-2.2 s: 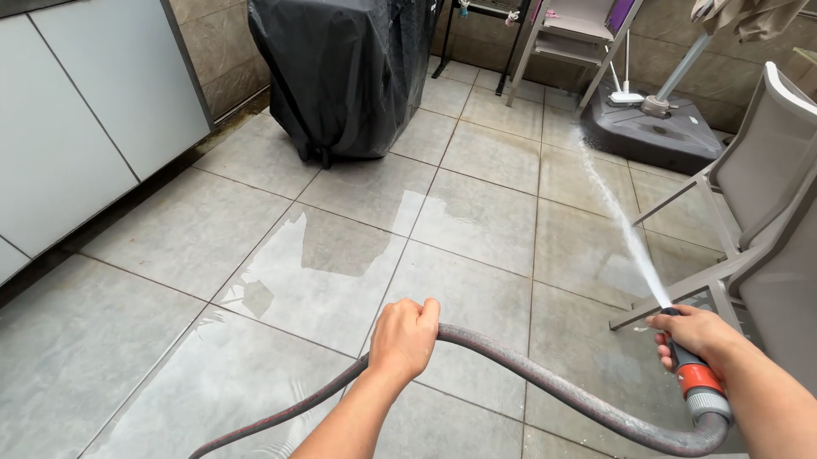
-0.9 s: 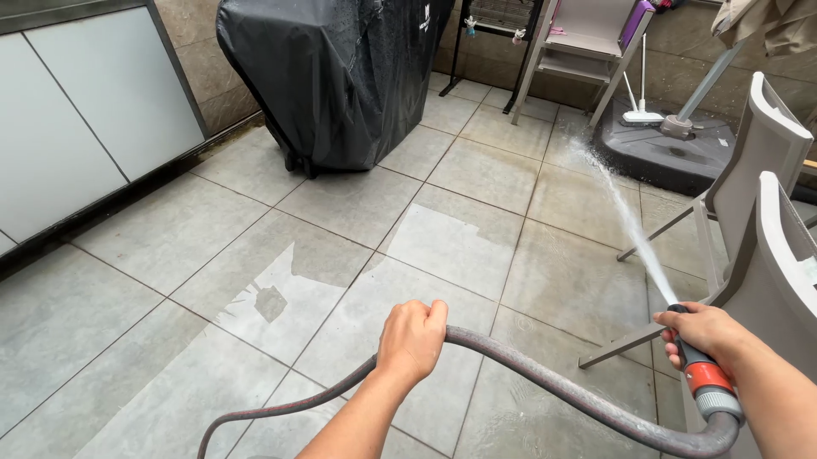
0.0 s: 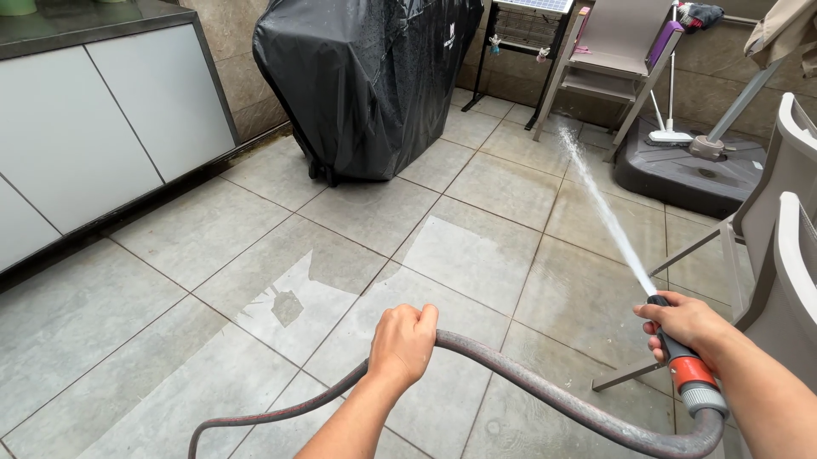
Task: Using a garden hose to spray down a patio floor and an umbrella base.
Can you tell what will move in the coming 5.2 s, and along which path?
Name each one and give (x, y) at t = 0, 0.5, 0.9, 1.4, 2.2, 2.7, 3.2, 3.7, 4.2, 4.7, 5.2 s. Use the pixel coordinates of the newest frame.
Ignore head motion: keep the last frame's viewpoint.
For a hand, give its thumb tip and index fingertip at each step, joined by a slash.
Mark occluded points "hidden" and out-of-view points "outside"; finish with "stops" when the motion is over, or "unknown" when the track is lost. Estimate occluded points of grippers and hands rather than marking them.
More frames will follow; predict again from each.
grey garden hose with orange spray nozzle: (521, 376) (503, 365) (499, 363) (499, 374) (477, 451) outside outside outside outside outside outside
left hand: (430, 308)/(415, 348) (411, 304)/(399, 343) (403, 304)/(394, 343) (399, 311)/(391, 351) (383, 370)/(362, 411) outside outside outside outside outside outside
right hand: (638, 312)/(644, 302) (602, 289)/(609, 275) (584, 278)/(589, 267) (585, 296)/(587, 286) (624, 387)/(627, 378) outside/(658, 454) outside outside outside/(677, 450) outside/(666, 447) outside/(657, 449)

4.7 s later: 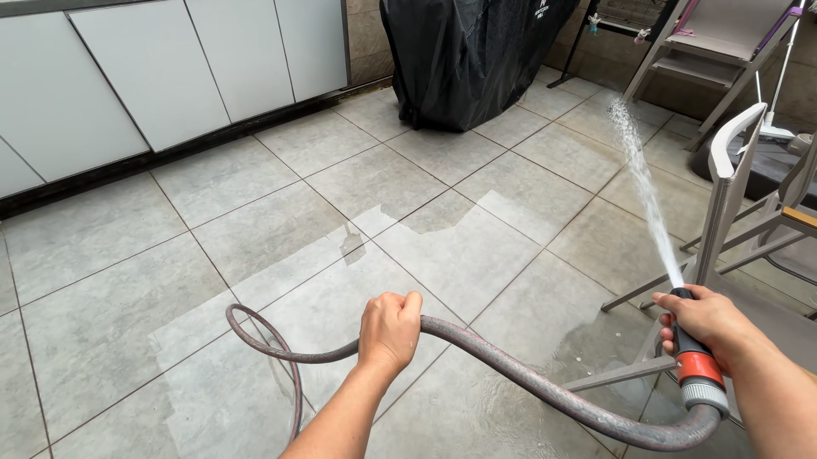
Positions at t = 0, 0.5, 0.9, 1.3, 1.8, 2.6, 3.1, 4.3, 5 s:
left hand: (411, 297)/(401, 333) (412, 306)/(402, 342) (405, 300)/(399, 335) (405, 301)/(402, 338) (396, 296)/(394, 332) (393, 297)/(390, 333) (399, 301)/(394, 338) stops
right hand: (656, 298)/(664, 296) (646, 294)/(654, 291) (635, 283)/(644, 277) (628, 283)/(636, 275) (642, 303)/(645, 311) (661, 298)/(664, 309) (658, 296)/(664, 298) (624, 286)/(631, 285) (637, 296)/(643, 296)

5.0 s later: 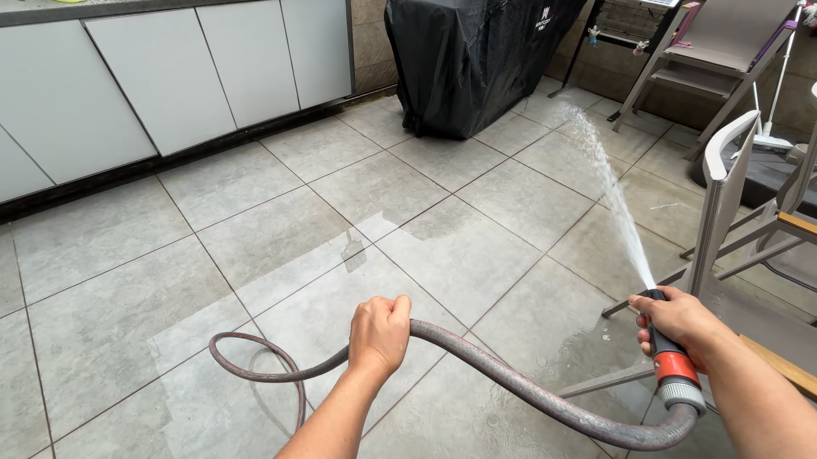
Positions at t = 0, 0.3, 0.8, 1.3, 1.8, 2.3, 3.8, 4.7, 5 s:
grey garden hose with orange spray nozzle: (495, 370) (496, 363) (492, 359) (493, 355) (488, 346) (489, 348) (495, 349) stops
left hand: (400, 300)/(393, 335) (395, 297)/(392, 331) (392, 298)/(388, 331) (391, 294)/(389, 331) (382, 290)/(384, 324) (383, 294)/(386, 332) (389, 293)/(389, 330) stops
right hand: (631, 300)/(637, 301) (643, 310)/(648, 319) (653, 307)/(660, 317) (655, 306)/(659, 314) (660, 308)/(658, 318) (664, 302)/(665, 317) (661, 298)/(665, 311) stops

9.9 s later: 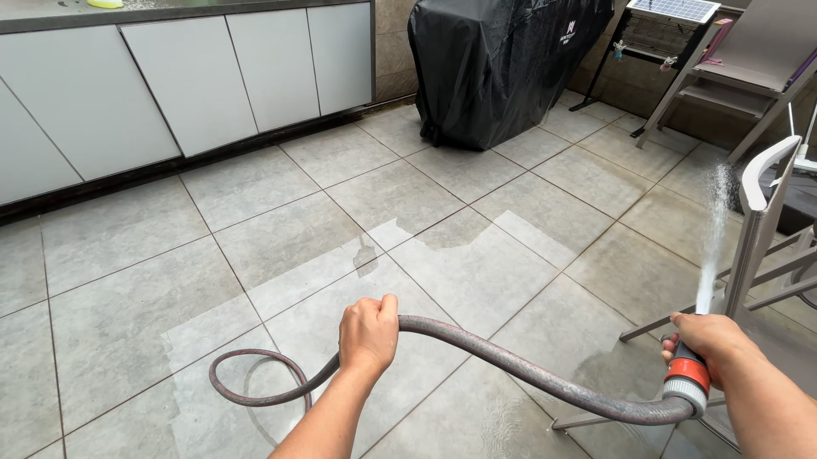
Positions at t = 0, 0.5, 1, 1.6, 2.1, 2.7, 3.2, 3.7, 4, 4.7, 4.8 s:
right hand: (674, 317)/(671, 325) (666, 310)/(668, 324) (652, 303)/(657, 314) (648, 299)/(656, 307) (644, 294)/(652, 302) (642, 294)/(652, 299) (635, 289)/(644, 294) (628, 284)/(637, 286) (619, 287)/(628, 293) (667, 309)/(670, 322) (668, 308)/(669, 320)

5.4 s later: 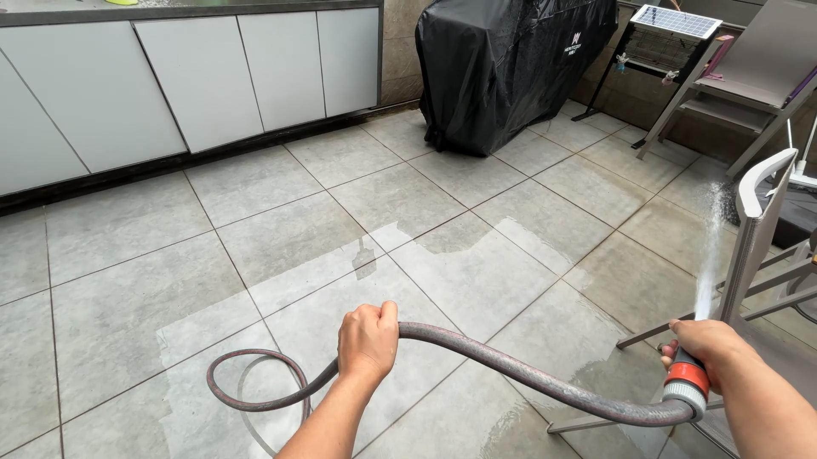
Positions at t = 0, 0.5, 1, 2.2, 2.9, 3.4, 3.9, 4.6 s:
grey garden hose with orange spray nozzle: (494, 360) (495, 360) (497, 362) (501, 368) (501, 369) (502, 372) (504, 374) (505, 378)
left hand: (386, 305)/(386, 341) (387, 304)/(388, 339) (389, 306)/(391, 343) (392, 309)/(394, 344) (394, 311)/(395, 347) (396, 310)/(393, 348) stops
right hand: (673, 323)/(672, 335) (672, 321)/(672, 334) (670, 319)/(669, 331) (665, 316)/(670, 333) (664, 318)/(669, 334) (660, 313)/(667, 321) (656, 313)/(663, 318) (651, 306)/(660, 307)

